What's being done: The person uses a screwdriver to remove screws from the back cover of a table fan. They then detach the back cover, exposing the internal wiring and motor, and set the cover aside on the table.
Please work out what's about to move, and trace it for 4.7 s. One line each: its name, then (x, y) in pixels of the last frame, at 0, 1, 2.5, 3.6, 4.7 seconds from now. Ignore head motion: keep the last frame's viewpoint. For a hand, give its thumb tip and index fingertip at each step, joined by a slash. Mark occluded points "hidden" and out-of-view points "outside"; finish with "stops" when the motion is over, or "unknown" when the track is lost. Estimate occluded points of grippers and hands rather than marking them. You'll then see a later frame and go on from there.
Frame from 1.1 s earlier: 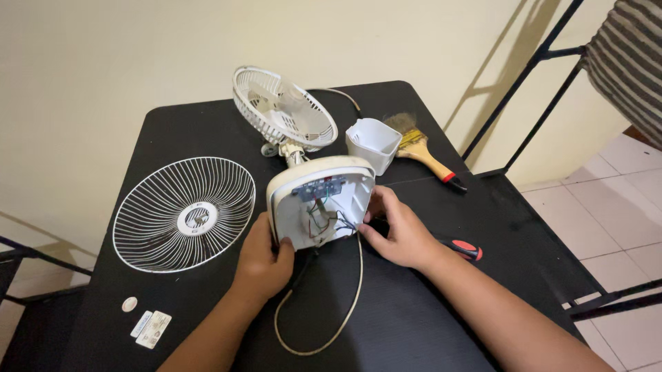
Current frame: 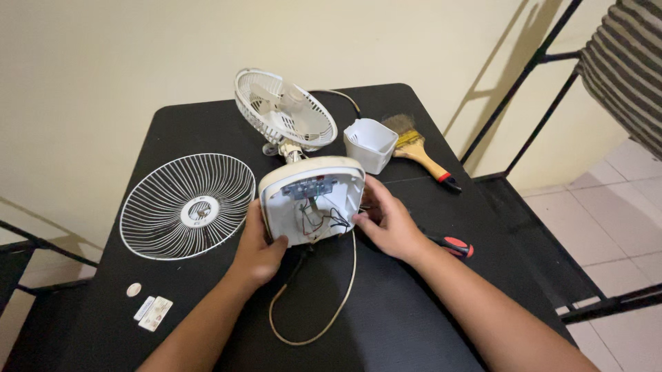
white table fan: (300, 170) (295, 177) (279, 111) (257, 131) (313, 170)
fan power cord: (324, 332) (324, 332) (351, 320) (383, 194) (369, 183)
left hand: (283, 239)/(274, 201) (280, 153)/(283, 173) (312, 151)/(296, 130) (307, 182)/(300, 167) (336, 221)/(324, 200)
right hand: (354, 219)/(360, 176) (349, 235)/(347, 193) (335, 279)/(336, 260) (339, 257)/(334, 237) (369, 224)/(366, 207)

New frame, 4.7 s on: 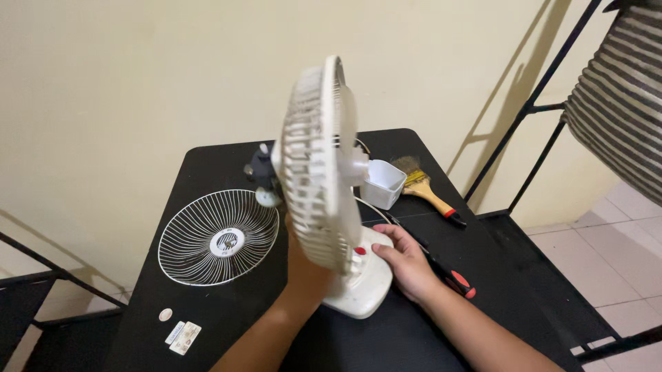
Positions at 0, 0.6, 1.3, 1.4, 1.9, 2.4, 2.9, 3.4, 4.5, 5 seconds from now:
white table fan: (326, 196) (346, 196) (347, 196) (346, 196) (334, 177) (302, 160) (320, 160) (325, 166) (333, 169) (334, 172)
fan power cord: (374, 209) hidden hidden hidden (371, 288) (348, 308) (343, 301) (354, 302) stops
left hand: (345, 241)/(335, 222) (338, 228)/(316, 204) (343, 238)/(342, 223) (345, 238)/(343, 224) (328, 219)/(317, 208) (312, 206)/(282, 189) (327, 211)/(299, 196) (337, 217)/(308, 200) (335, 224)/(331, 214) (336, 226)/(343, 220)
right hand: (375, 245)/(372, 230) (379, 238)/(372, 227) (388, 231)/(374, 222) (391, 228)/(375, 221) (388, 260)/(390, 254) (355, 313)/(356, 305) (346, 299)/(366, 278) (345, 291)/(347, 239) (370, 282)/(358, 241) (410, 249)/(415, 230)

